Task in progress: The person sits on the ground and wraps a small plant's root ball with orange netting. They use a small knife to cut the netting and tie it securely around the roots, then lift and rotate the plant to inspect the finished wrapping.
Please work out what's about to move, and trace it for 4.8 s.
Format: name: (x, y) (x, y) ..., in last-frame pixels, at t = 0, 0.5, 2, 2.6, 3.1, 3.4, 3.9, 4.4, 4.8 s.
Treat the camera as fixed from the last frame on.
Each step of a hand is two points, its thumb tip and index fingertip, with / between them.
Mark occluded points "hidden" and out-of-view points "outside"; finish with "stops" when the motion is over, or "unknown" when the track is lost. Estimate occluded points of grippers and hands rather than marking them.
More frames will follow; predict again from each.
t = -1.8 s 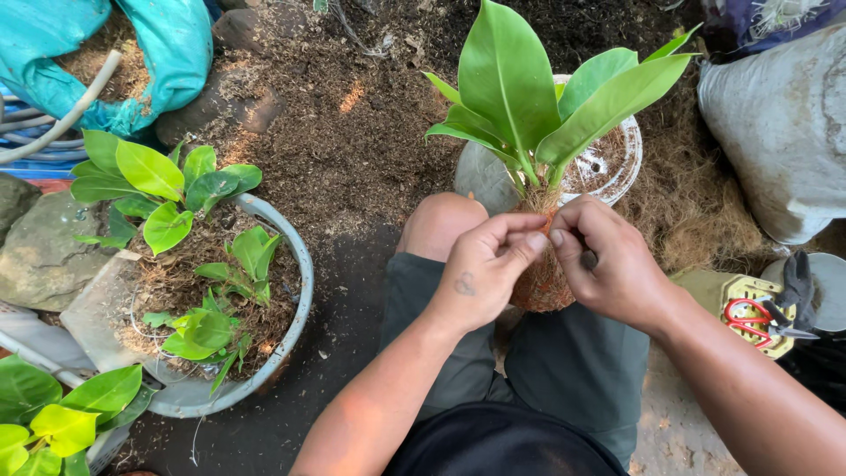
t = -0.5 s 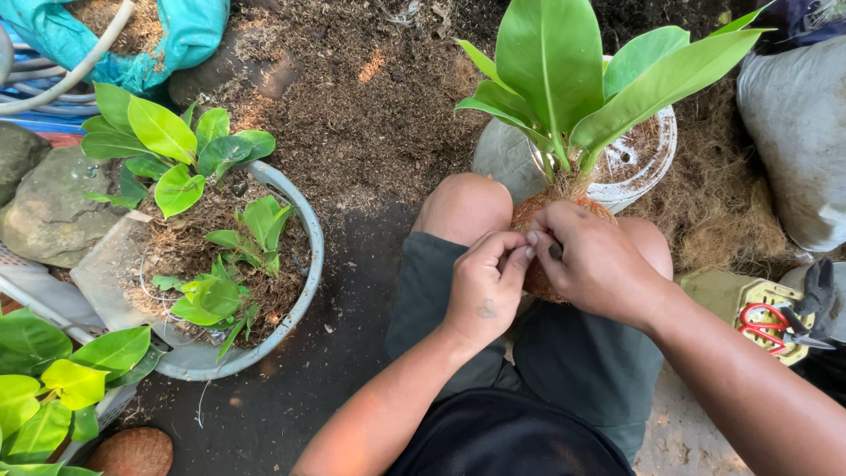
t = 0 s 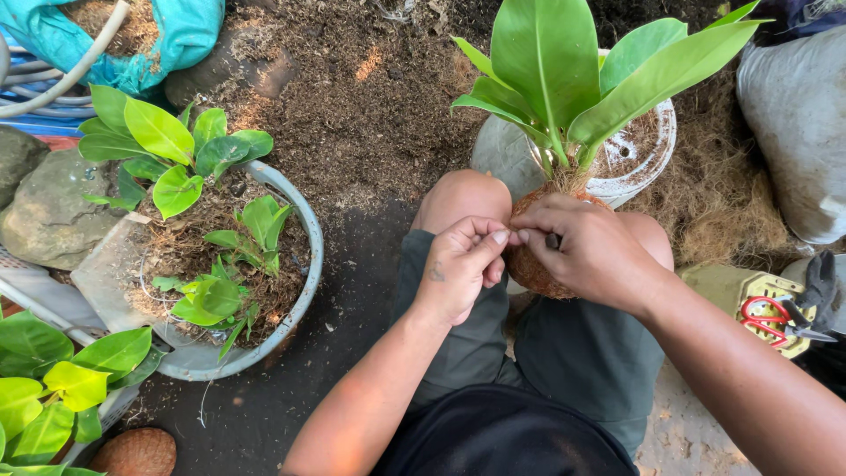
small stick spool of orange thread: (553, 241) (535, 238) (537, 230) (528, 236) (550, 238) (551, 238) (552, 238) (554, 237) (565, 232)
left hand: (499, 234)/(503, 237) (503, 233)/(506, 237) (504, 243)/(507, 233) (500, 235)/(507, 242) (494, 232)/(503, 239) (498, 231)/(504, 239) (495, 229)/(504, 228) (489, 244)/(498, 214) (497, 236)/(504, 207)
right hand: (528, 238)/(516, 225) (515, 243)/(515, 229) (527, 251)/(522, 234) (520, 249)/(515, 232) (528, 243)/(514, 219) (513, 250)/(514, 233) (526, 241)/(526, 232) (532, 239)/(530, 230) (539, 233)/(537, 222)

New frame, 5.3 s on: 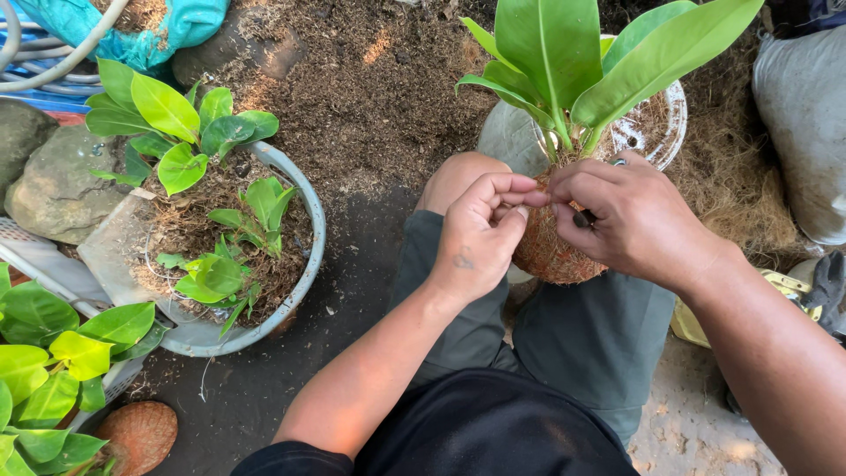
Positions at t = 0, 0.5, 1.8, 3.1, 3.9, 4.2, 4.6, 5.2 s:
small stick spool of orange thread: (583, 218) (578, 212) (618, 185) (638, 176) hidden hidden hidden (677, 217)
left hand: (525, 211)/(533, 188) (529, 211)/(538, 188) (544, 213)/(546, 207) (546, 224)/(539, 193) (556, 227)/(567, 211) (543, 209)/(548, 214) (530, 222)/(531, 225) (552, 210)/(563, 190)
right hand: (561, 217)/(565, 205) (552, 214)/(551, 199) (582, 192)/(577, 192) (601, 181)/(594, 186) (589, 179)/(578, 187) (595, 180)/(589, 186) (605, 178)/(597, 185) (635, 213)/(637, 198)

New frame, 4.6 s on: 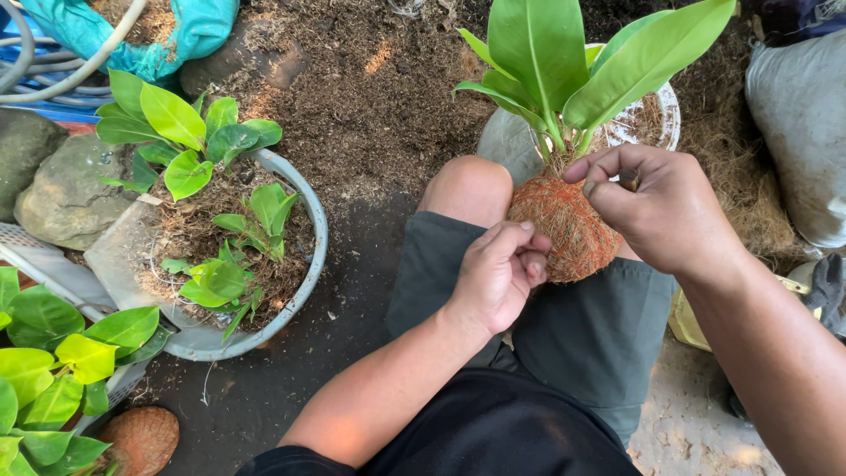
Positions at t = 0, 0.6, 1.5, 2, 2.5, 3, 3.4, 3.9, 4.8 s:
leafy plant with fiber-wrapped root ball: (560, 147) (568, 152) (584, 171) (583, 188) (500, 71) (531, 111) (559, 200) (508, 132) (534, 141)
small stick spool of orange thread: hidden (661, 220) outside outside (733, 236) (684, 405) outside outside (644, 393)
left hand: (525, 229)/(526, 233) (544, 217)/(555, 198) (618, 202)/(599, 176) (615, 224)/(609, 215) (526, 55)/(611, 52) (588, 120)/(566, 98) (601, 233)/(628, 223) (545, 122)/(603, 134) (591, 149)/(573, 133)
right hand: (594, 186)/(587, 192) (621, 217)/(623, 203) (832, 260)/(828, 248) outside (733, 243)/(709, 246) (643, 424)/(703, 416) outside (615, 245)/(606, 214) (615, 413)/(665, 410)

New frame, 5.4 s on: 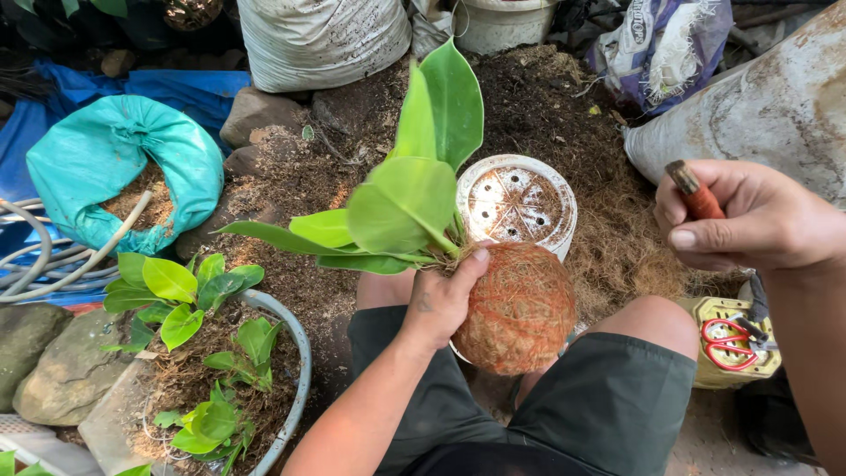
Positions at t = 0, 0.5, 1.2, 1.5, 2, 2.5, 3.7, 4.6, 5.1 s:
leafy plant with fiber-wrapped root ball: (452, 251) (433, 230) (412, 213) (401, 206) (436, 233) (461, 257) (421, 249) (433, 158) (425, 127)
small stick spool of orange thread: (697, 196) (558, 236) (557, 313) (516, 356) (573, 327) (547, 287) hidden hidden hidden
left hand: (482, 254)/(490, 245) (440, 247)/(496, 241) (422, 206)/(459, 204) (420, 200)/(442, 208) (459, 246)/(476, 240) (468, 286)/(498, 285) (415, 255)/(453, 247) (433, 134)/(477, 126) (441, 117)/(485, 105)
right hand: (679, 238)/(686, 229) (554, 248)/(548, 244) (521, 310)/(519, 314) (490, 371)/(511, 368) (565, 374)/(581, 359) (549, 324)/(524, 302) (520, 219)/(504, 223) (575, 234)/(576, 244) (558, 200)/(557, 216)

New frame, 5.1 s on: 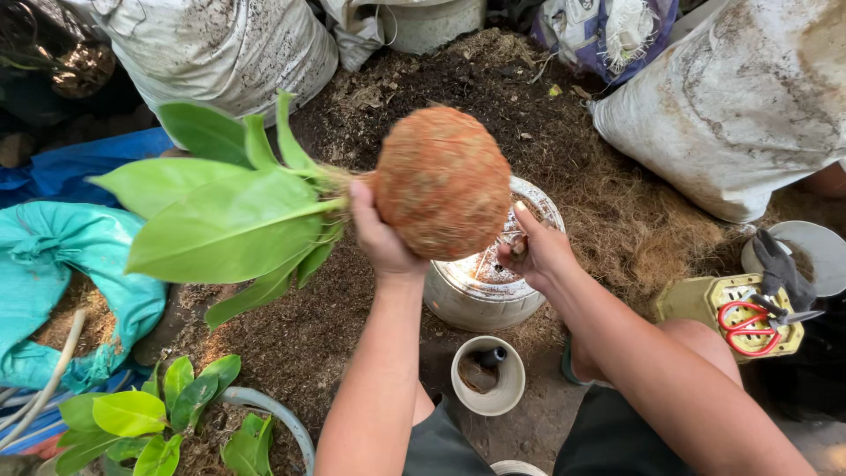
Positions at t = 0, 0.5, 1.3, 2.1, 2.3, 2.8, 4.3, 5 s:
leafy plant with fiber-wrapped root ball: (337, 201) (446, 183) (507, 137) (514, 149) (508, 157) (511, 139) (521, 124) (489, 138)
left hand: (353, 184)/(404, 152) (469, 181)/(464, 172) (453, 167)/(481, 164) (444, 177)/(492, 180) (441, 182)/(482, 177) (438, 199)/(471, 185) (468, 174)/(461, 160) (429, 189)/(470, 172)
right hand: (522, 211)/(526, 229) (546, 206)/(539, 228) (578, 155)/(518, 164) (575, 158)/(524, 169) (593, 152)/(545, 148) (577, 161)/(554, 150) (578, 168)/(530, 167) (552, 190)/(533, 157)

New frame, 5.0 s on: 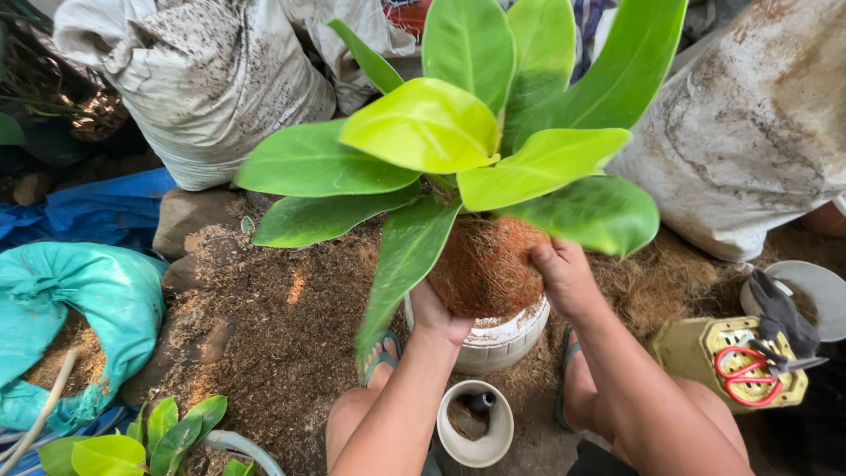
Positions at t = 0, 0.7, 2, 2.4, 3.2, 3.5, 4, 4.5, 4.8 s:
leafy plant with fiber-wrapped root ball: (478, 192) (530, 190) (502, 178) (462, 186) (465, 184) (465, 190) (452, 209) (463, 215) (450, 204)
right hand: (541, 243)/(524, 207) (559, 225)/(541, 209) (520, 245)/(513, 222) (500, 239)/(497, 214) (498, 258)/(501, 229) (488, 268)/(501, 223) (517, 254)/(533, 194) (503, 275)/(508, 212) (478, 268)/(489, 219)

